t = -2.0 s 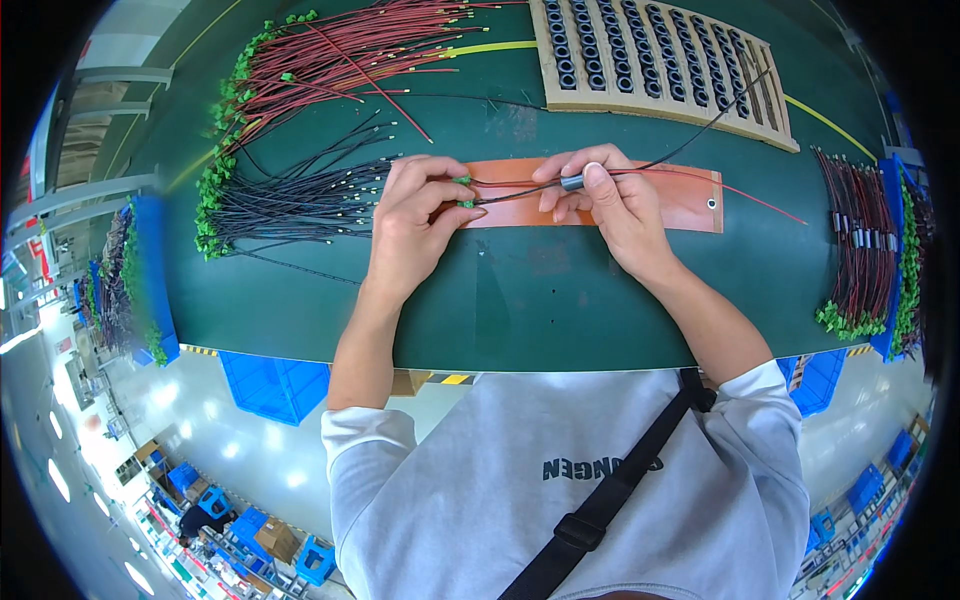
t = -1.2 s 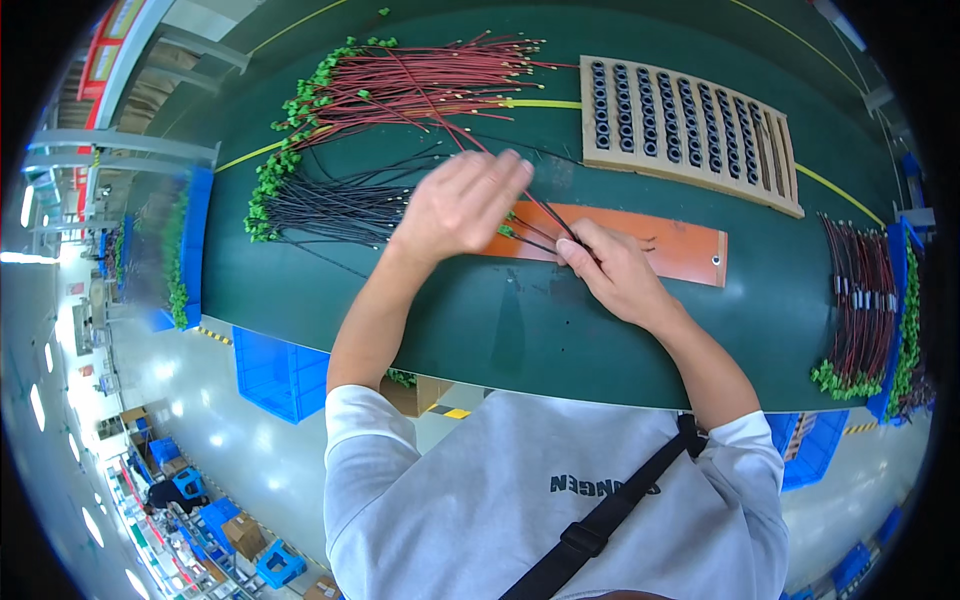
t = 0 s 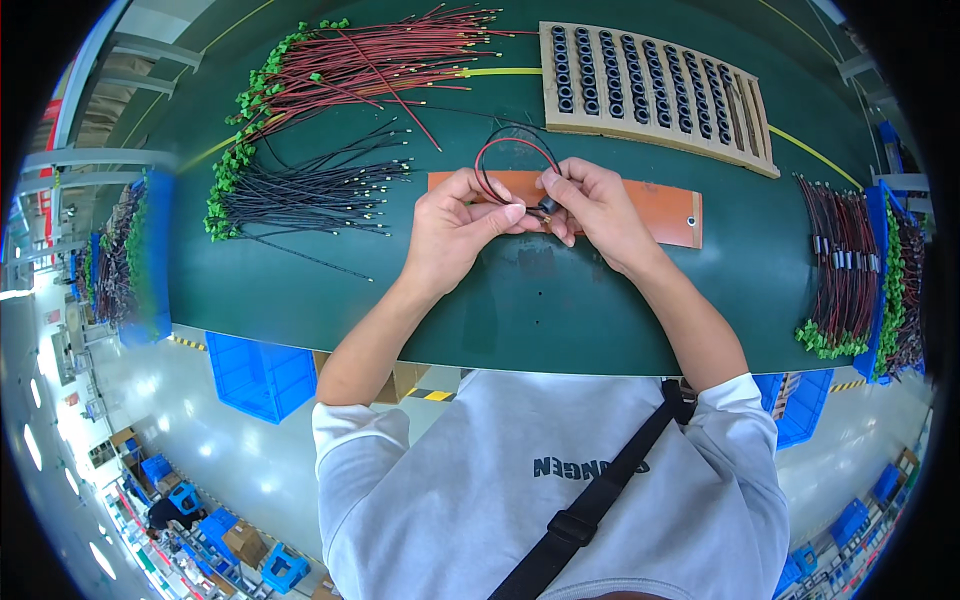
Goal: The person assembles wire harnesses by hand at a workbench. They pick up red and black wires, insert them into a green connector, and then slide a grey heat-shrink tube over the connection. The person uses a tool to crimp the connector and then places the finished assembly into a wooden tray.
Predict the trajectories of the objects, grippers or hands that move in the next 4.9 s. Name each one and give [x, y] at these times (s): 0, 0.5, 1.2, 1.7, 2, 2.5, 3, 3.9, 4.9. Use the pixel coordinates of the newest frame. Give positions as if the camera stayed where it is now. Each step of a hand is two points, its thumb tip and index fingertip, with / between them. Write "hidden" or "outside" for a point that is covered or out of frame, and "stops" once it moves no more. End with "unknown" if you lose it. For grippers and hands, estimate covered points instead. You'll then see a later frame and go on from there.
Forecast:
red and black wire harness with grey sleeve: [546, 206] [547, 203] [536, 203] [538, 204] [556, 202] [587, 201] [589, 209] [570, 205] [577, 208]
left hand: [515, 206]/[506, 196] [521, 225]/[516, 218] [528, 210]/[534, 199] [532, 215]/[533, 200] [541, 219]/[535, 185] [593, 202]/[592, 207] [591, 207]/[592, 218] [551, 218]/[557, 205] [564, 213]/[566, 199]
right hand: [545, 174]/[540, 192] [545, 173]/[545, 194] [549, 199]/[559, 192] [560, 203]/[591, 201] [633, 193]/[648, 191] [643, 202]/[653, 187] [627, 196]/[618, 206] [633, 197]/[641, 213] [629, 209]/[640, 216]

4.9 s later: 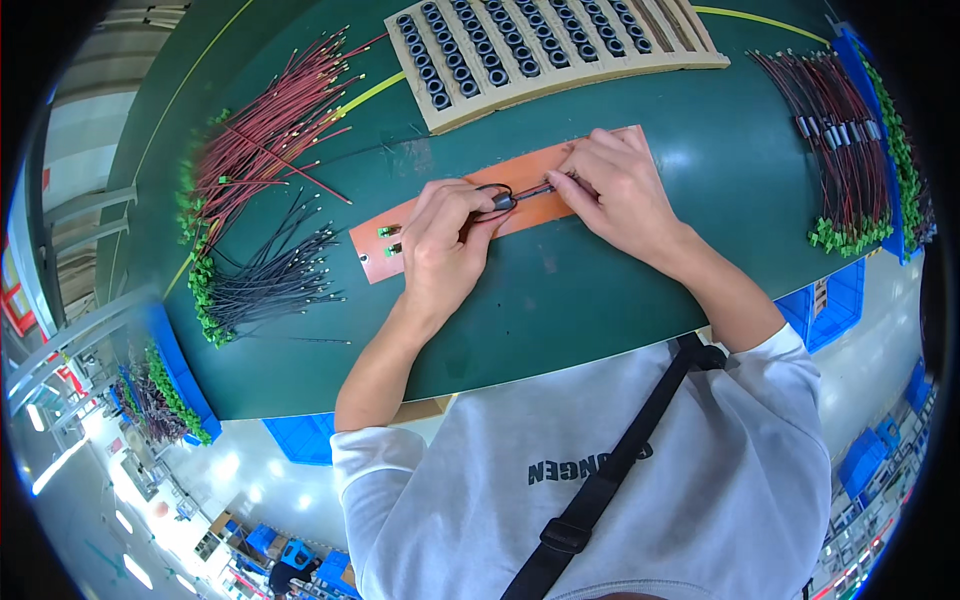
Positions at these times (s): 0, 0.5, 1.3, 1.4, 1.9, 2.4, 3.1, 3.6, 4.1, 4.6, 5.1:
red and black wire harness with grey sleeve: [502, 201] [532, 191] [593, 164] [596, 169] [600, 158] [589, 161] [582, 161] [535, 183] [523, 180] [515, 180] [496, 167]
left hand: [494, 210]/[486, 198] [527, 199]/[512, 184] [581, 168]/[582, 160] [585, 174]/[585, 173] [595, 165]/[592, 171] [593, 157]/[587, 169] [599, 163]/[595, 168] [529, 190]/[528, 188] [516, 185]/[520, 180] [522, 189]/[527, 170] [504, 174]/[512, 156]
right hand: [561, 177]/[577, 179] [586, 166]/[598, 168] [616, 153]/[630, 166] [614, 155]/[627, 168] [605, 143]/[627, 153] [606, 146]/[630, 160] [607, 143]/[614, 149] [608, 147]/[610, 149] [603, 130]/[609, 140] [579, 111]/[561, 125] [594, 121]/[558, 131]

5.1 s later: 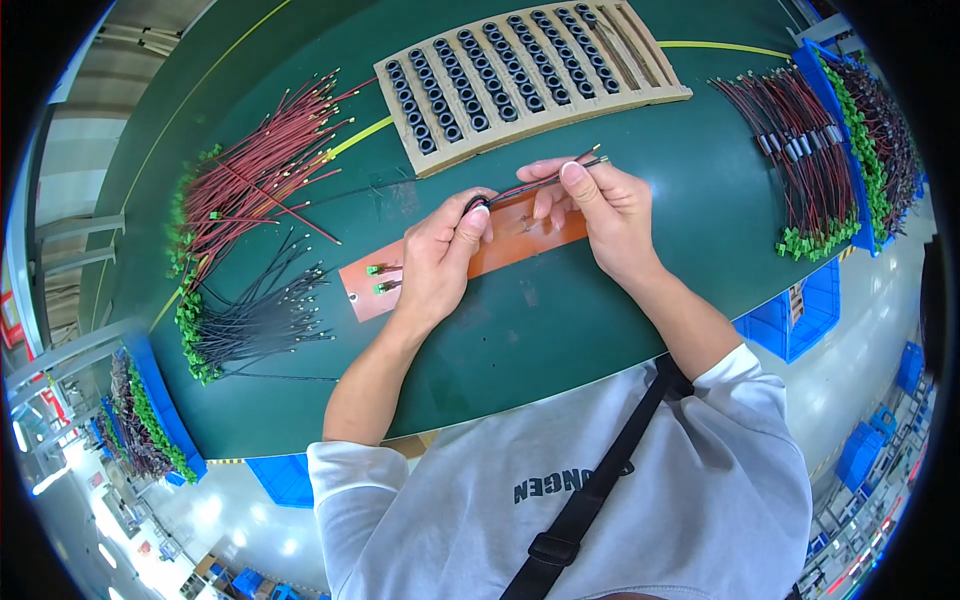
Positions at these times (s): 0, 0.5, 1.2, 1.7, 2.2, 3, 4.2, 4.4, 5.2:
red and black wire harness with grey sleeve: [478, 207] [503, 228] [483, 213] [493, 225] [496, 228] [497, 233] [732, 133] [774, 144] [798, 153]
left hand: [486, 214]/[492, 197] [511, 237]/[510, 211] [492, 222]/[488, 185] [506, 231]/[505, 199] [509, 236]/[511, 200] [499, 242]/[504, 202] [531, 329]/[534, 307] [543, 305]/[564, 296] [547, 301]/[563, 291]
right hand: [568, 160]/[535, 171] [565, 146]/[538, 155] [569, 149]/[547, 171] [565, 146]/[536, 159] [574, 142]/[536, 157] [566, 150]/[531, 158] [756, 122]/[722, 94] [780, 141]/[780, 116] [795, 146]/[802, 138]

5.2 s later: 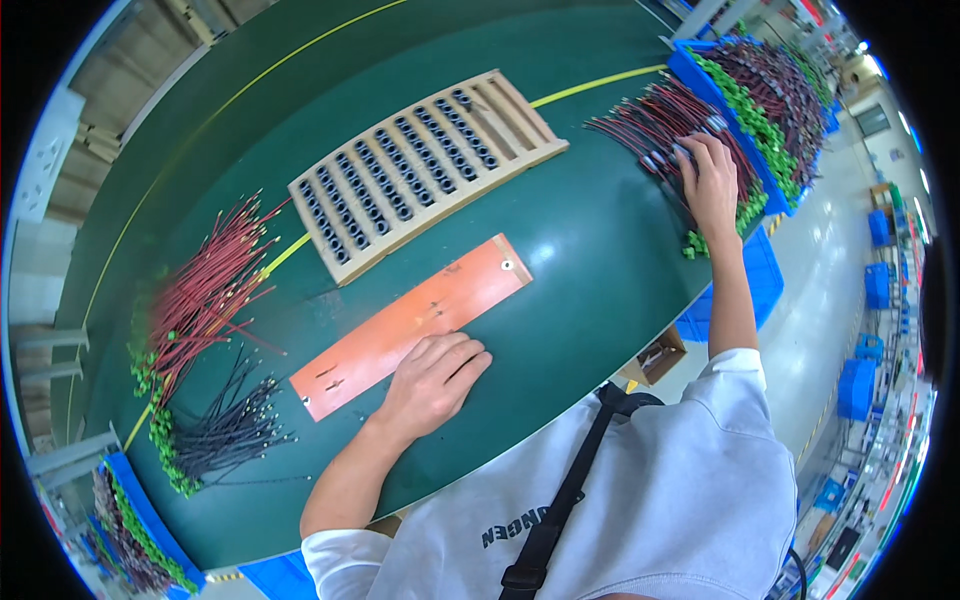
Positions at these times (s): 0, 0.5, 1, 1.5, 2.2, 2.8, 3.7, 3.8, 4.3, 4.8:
grey cylindrical sleeve: hidden [483, 99] [476, 94] [472, 93] [478, 88] [480, 87] [463, 241] [449, 258] [451, 249] [426, 303]
red wire with green connector: hidden hidden [215, 310] [54, 347] [277, 478] [127, 511] [428, 329] [426, 333] [399, 331] [403, 332]
black wire with green connector: hidden hidden hidden hidden [273, 472] [132, 514] [429, 330] [427, 334] [401, 334] [405, 334]
left hand: [474, 371]/[484, 358] [387, 358]/[395, 337] [214, 301]/[213, 294] [27, 363]/[23, 357] [264, 479]/[262, 479] [127, 504]/[122, 495] [432, 327]/[450, 323] [438, 322]/[457, 322] [417, 316]/[432, 319] [425, 321]/[392, 260]
right hand: [676, 152]/[682, 141] [480, 96]/[492, 90] [481, 90]/[492, 85] [474, 92]/[486, 86] [477, 88]/[491, 81] [480, 87]/[491, 81] [473, 233]/[448, 229] [459, 251]/[436, 243] [456, 257]/[436, 228] [436, 308]/[411, 255]

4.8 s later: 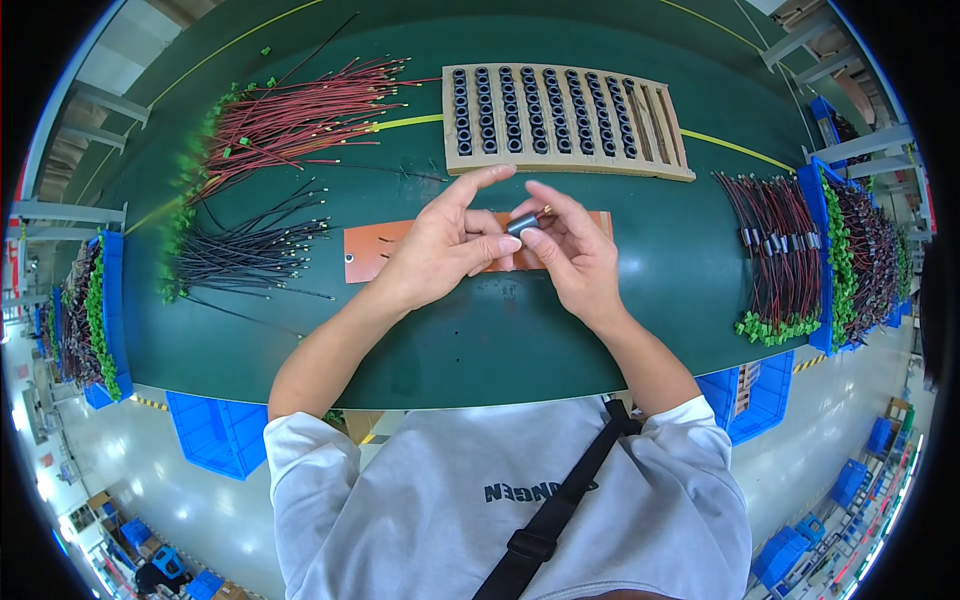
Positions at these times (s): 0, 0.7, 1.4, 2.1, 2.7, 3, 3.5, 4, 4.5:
grey cylindrical sleeve: [523, 225] [629, 176] [584, 207] [550, 227] [477, 225] [458, 231] stops
red wire with green connector: [487, 240] [503, 228] [565, 212] [565, 220] [515, 213] [485, 222] [484, 226] [492, 223] [493, 221]
black wire with green connector: [487, 243] [503, 232] [565, 213] [540, 232] [515, 214] [485, 224] [489, 226] stops
left hand: [515, 240]/[509, 174] [478, 246]/[490, 242] [245, 313]/[233, 320] [459, 271]/[450, 205] [395, 257]/[402, 231] [365, 257]/[368, 235] [375, 250]/[379, 232] [373, 246]/[376, 232] [371, 260]/[370, 240]
right hand: [529, 235]/[535, 178] [641, 168]/[614, 155] [604, 193]/[569, 187] [576, 204]/[541, 214] [492, 209]/[462, 205] [469, 215]/[446, 211] stops

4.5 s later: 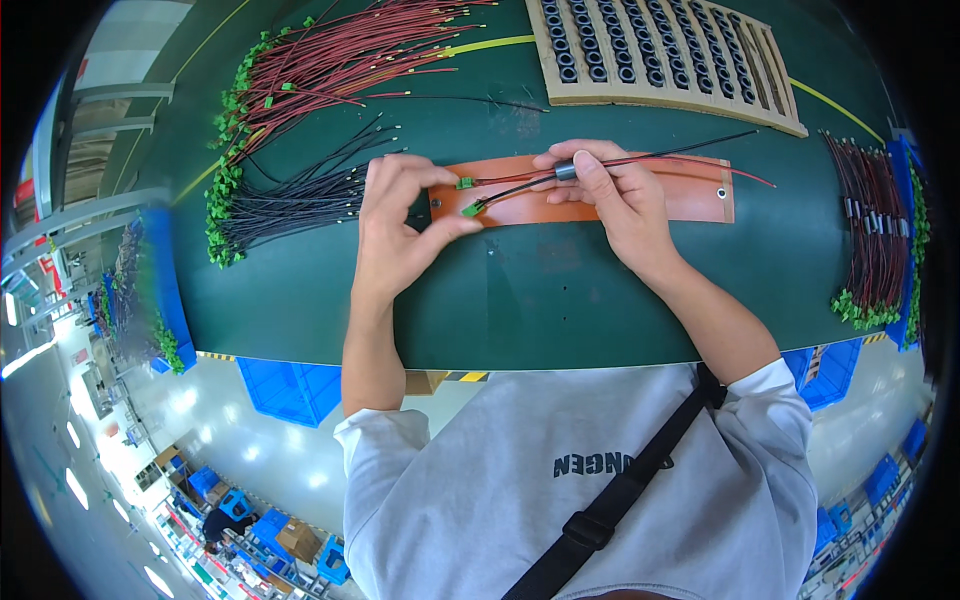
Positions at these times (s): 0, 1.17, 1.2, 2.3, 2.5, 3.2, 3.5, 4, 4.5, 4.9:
grey cylindrical sleeve: [566, 171] [563, 176] [563, 176] [551, 195] [562, 196] [559, 191] [559, 187] [559, 185] [549, 183] [551, 185]
red wire with green connector: [607, 162] [602, 172] [602, 172] [487, 163] [523, 165] [503, 122] [515, 106] [520, 119] [525, 127] [514, 163]
black wire with green connector: [607, 163] [602, 171] [602, 171] [492, 166] [531, 171] [509, 121] [519, 107] [525, 119] [530, 126] [526, 159]
left hand: [460, 205]/[457, 183] [464, 208]/[455, 165] [463, 208]/[453, 162] [512, 203]/[532, 167] [461, 165]/[473, 129] [447, 214]/[443, 207] [518, 207]/[514, 196] [524, 211]/[524, 200] [546, 205]/[536, 200] [548, 202]/[538, 194]
right hand: [584, 157]/[552, 150] [581, 165]/[556, 154] [580, 167]/[555, 154] [536, 206]/[541, 191] [542, 200]/[544, 194] [554, 167]/[551, 184] [556, 159]/[549, 178] [558, 154]/[551, 178] [554, 172]/[544, 162] [571, 178]/[559, 170]

